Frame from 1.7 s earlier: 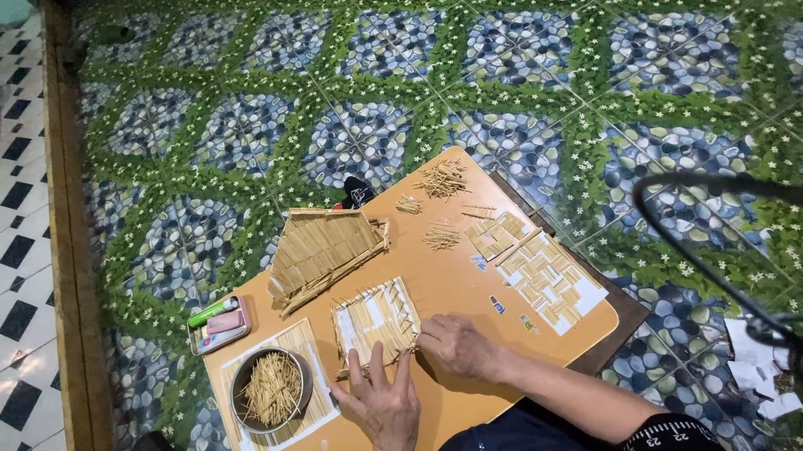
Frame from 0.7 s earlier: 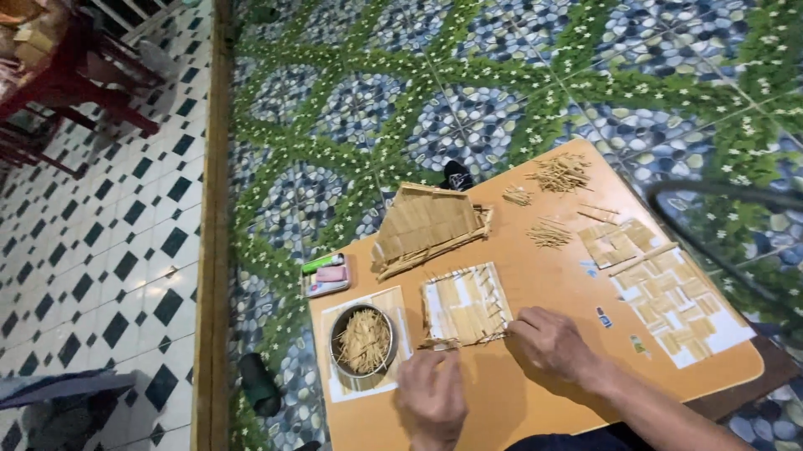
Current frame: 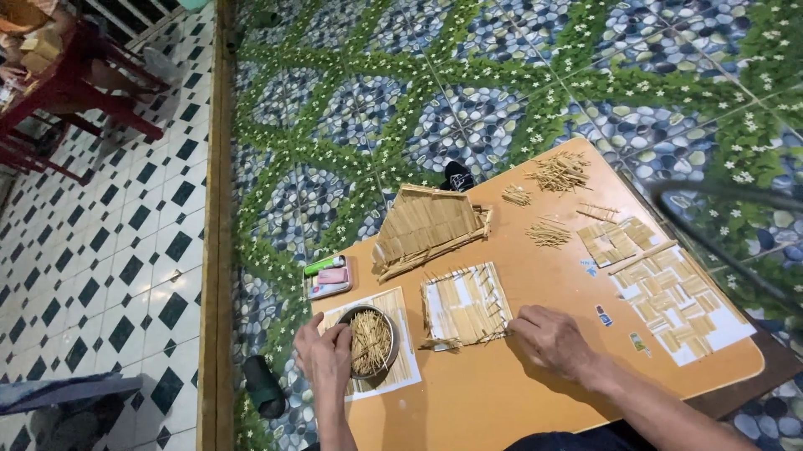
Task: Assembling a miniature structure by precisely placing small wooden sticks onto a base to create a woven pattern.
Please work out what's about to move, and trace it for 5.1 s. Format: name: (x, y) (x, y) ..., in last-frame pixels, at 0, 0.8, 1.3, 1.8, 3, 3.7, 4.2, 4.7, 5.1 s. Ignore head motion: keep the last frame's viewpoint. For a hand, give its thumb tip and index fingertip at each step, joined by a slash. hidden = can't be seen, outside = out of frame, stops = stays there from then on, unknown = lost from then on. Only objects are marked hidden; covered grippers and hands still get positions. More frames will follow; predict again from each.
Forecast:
thin wooden stick: hidden hidden hidden hidden (516, 357) (517, 323) (512, 327) stops
left hand: (350, 330)/(348, 328) (330, 330)/(332, 328) (325, 327)/(319, 318) (324, 260)/(325, 261) (495, 353)/(494, 350) (505, 345)/(494, 318) (506, 343)/(504, 324) stops
right hand: (519, 330)/(513, 329) (517, 332)/(513, 330) (500, 340)/(500, 343) (478, 311)/(476, 308) (528, 361)/(527, 357) (541, 329)/(531, 326) (528, 332)/(520, 327) (525, 326)/(511, 314) (522, 321)/(514, 317)

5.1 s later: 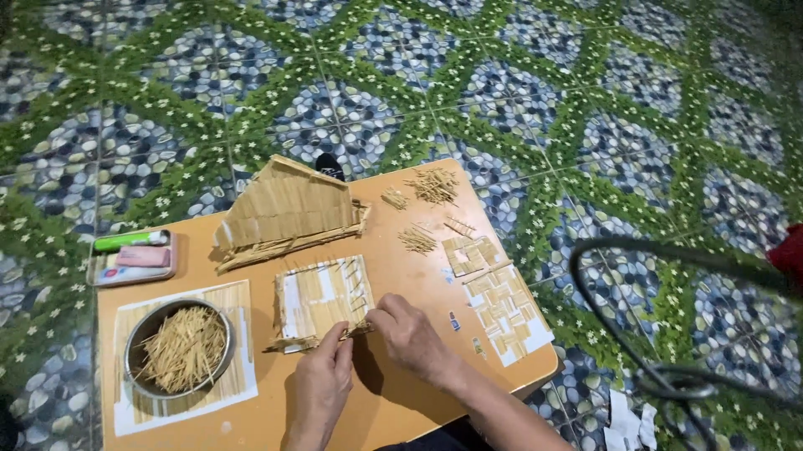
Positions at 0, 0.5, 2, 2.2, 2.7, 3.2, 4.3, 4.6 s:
left hand: (348, 347)/(346, 330) (340, 349)/(339, 331) (349, 345)/(346, 329) (349, 345)/(347, 330) (349, 344)/(344, 329) (349, 344)/(344, 328) (344, 358)/(337, 331) (338, 360)/(329, 333)
right hand: (377, 319)/(370, 316) (374, 329)/(358, 318) (370, 311)/(372, 323) (371, 310)/(373, 321) (373, 307)/(372, 319) (373, 310)/(372, 317) (369, 329)/(370, 331) (364, 329)/(366, 333)

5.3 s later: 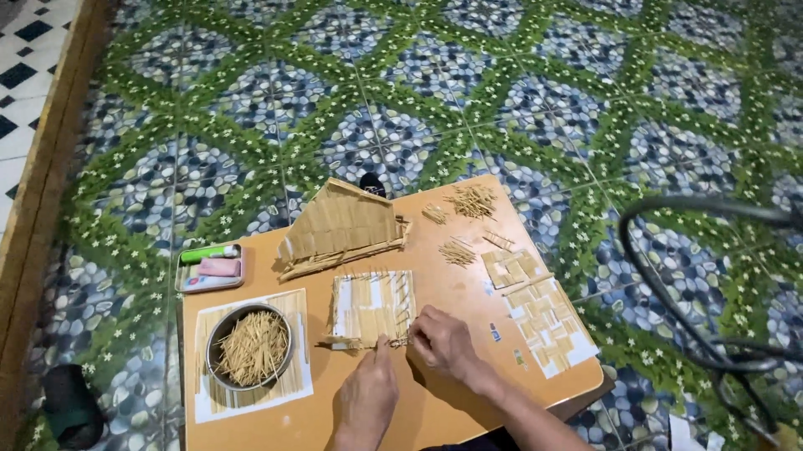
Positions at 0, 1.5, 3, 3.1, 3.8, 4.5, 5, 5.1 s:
thin wooden stick: hidden hidden hidden hidden hidden (412, 370) (407, 350) (407, 345)
left hand: (386, 365)/(380, 337) (223, 347)/(220, 351) (238, 346)/(236, 346) (234, 342)/(232, 342) (274, 359)/(269, 344) (394, 379)/(391, 380) (393, 361)/(395, 356) (393, 358)/(395, 353)
right hand: (415, 335)/(415, 335) (419, 336)/(418, 332) (419, 335)/(417, 331) (419, 334)/(418, 330) (425, 331)/(423, 330) (423, 372)/(422, 365) (422, 350)/(416, 342) (420, 342)/(415, 335)

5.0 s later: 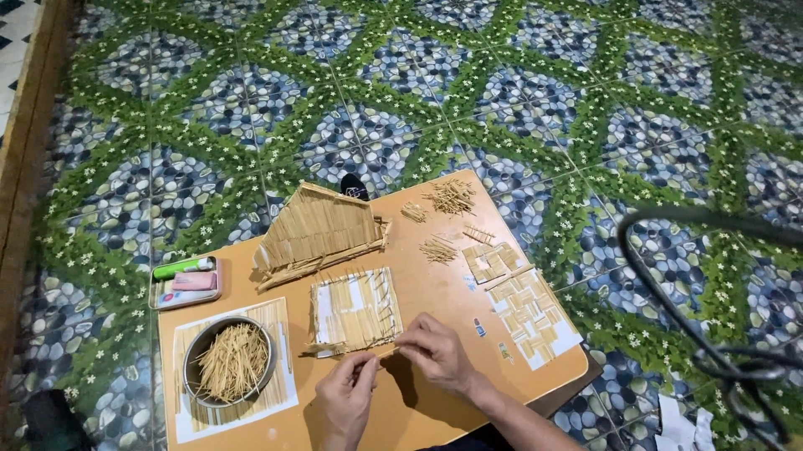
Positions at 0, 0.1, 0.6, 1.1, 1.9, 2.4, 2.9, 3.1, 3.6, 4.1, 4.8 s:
thin wooden stick: (386, 353) (386, 348) (382, 341) (378, 337) hidden hidden hidden hidden hidden hidden hidden
left hand: (374, 365)/(376, 359) (373, 362)/(376, 356) (371, 354)/(370, 349) (369, 349)/(369, 346) (374, 355)/(365, 336) (375, 349)/(370, 345) (376, 357)/(372, 347) (374, 356)/(372, 342) (377, 353)/(372, 343) (378, 351)/(370, 345) (379, 353)/(370, 337)
right hand: (401, 351)/(394, 344) (399, 344)/(392, 337) (391, 323)/(386, 322) (389, 319)/(386, 320) (393, 322)/(389, 327) (393, 330)/(403, 339) (400, 340)/(401, 343) (400, 341)/(400, 343) (394, 343)/(399, 346) (400, 345)/(389, 319) (405, 347)/(394, 316)

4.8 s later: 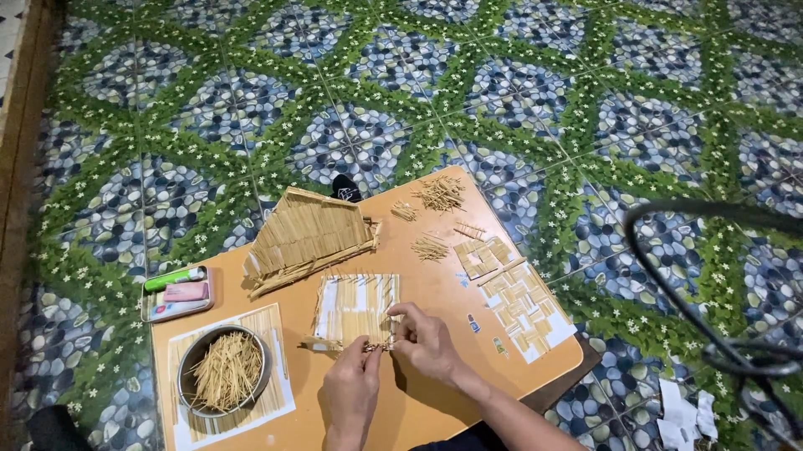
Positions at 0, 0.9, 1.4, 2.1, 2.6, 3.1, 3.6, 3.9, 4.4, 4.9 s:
square stick base with woven fence: (356, 312) (355, 311) (353, 311) (348, 307) (348, 308) (348, 308) (351, 309) (360, 312) (356, 330) (360, 337)
left hand: (375, 354)/(365, 339) (368, 368)/(367, 345) (365, 366)/(363, 348) (366, 366)/(358, 336) (367, 364)/(362, 339) (370, 364)/(362, 336) (335, 371)/(320, 356) (341, 369)/(308, 341) (347, 368)/(336, 362) (356, 363)/(375, 372)
right hand: (400, 347)/(388, 316) (396, 344)/(390, 320) (395, 342)/(390, 317) (396, 327)/(395, 320) (395, 327)/(395, 325) (383, 333)/(383, 308) (386, 328)/(386, 322) (392, 323)/(391, 323) (401, 329)/(400, 332) (405, 340)/(407, 343)

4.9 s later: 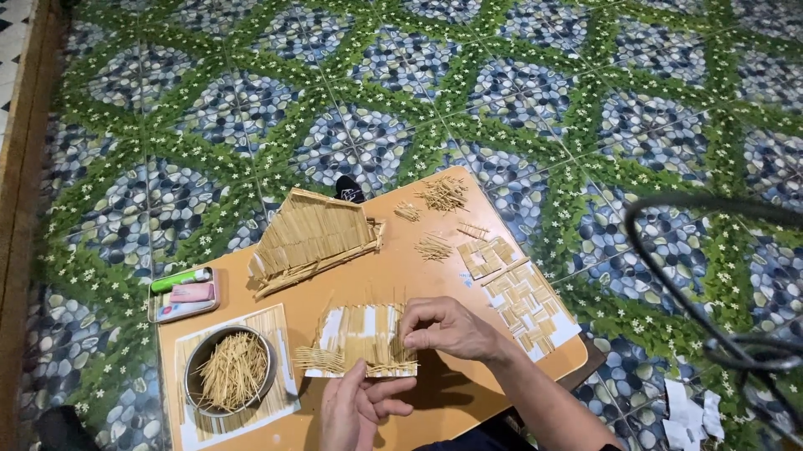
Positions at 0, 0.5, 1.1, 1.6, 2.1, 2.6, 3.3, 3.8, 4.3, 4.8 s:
square stick base with woven fence: (361, 340) (363, 338) (364, 338) (357, 328) stops
left hand: (358, 365)/(377, 374) (359, 365)/(378, 364) (362, 369)/(372, 378) (360, 358)/(371, 370) (370, 357)/(379, 358) (378, 359)/(384, 358) (370, 360)/(381, 356) (362, 355)/(377, 355) (356, 357)/(372, 357) (354, 360)/(369, 359)
right hand: (406, 341)/(408, 344) (416, 361)/(419, 360) (416, 364)/(414, 365) (408, 349)/(409, 349) (409, 351)/(405, 348) (407, 355)/(404, 353) (405, 354)/(393, 351) (405, 354)/(392, 347) (405, 352)/(395, 348) (410, 346)/(406, 345)

